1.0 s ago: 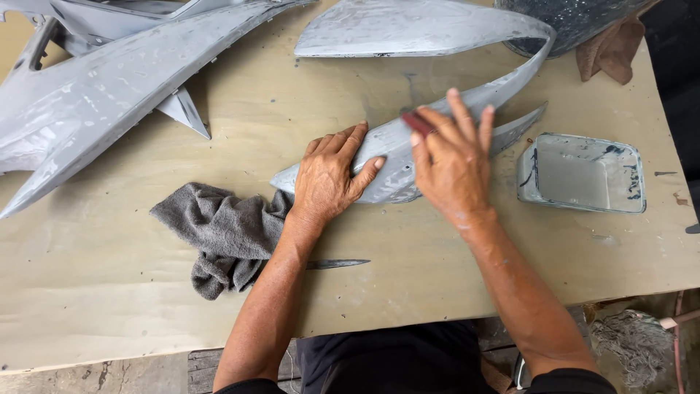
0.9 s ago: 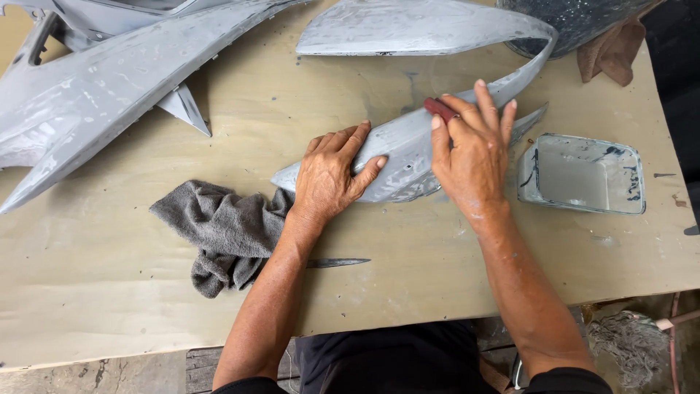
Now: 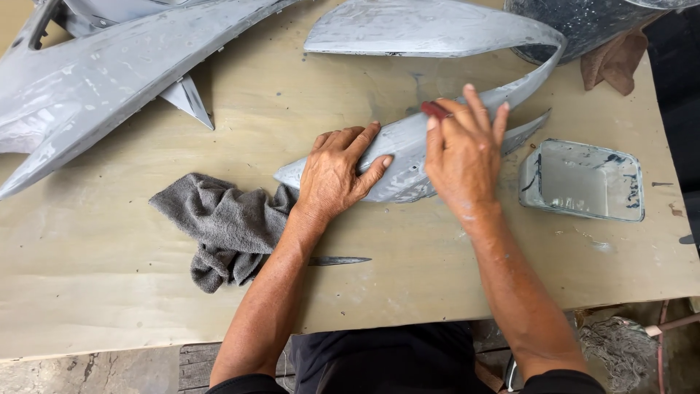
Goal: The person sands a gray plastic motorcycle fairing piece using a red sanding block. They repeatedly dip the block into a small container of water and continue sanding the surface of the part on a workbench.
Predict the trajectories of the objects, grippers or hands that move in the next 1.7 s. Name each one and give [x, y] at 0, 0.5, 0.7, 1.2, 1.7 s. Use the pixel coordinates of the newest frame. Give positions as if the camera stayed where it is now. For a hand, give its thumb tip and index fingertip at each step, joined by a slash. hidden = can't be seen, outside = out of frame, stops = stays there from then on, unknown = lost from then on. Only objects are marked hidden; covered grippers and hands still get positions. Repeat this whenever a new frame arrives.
red sanding block: [436, 112] [422, 115] [419, 116] [458, 95] [453, 91]
right hand: [434, 121]/[432, 119] [420, 126]/[416, 119] [417, 126]/[419, 125] [462, 98]/[463, 116] [455, 89]/[467, 108]

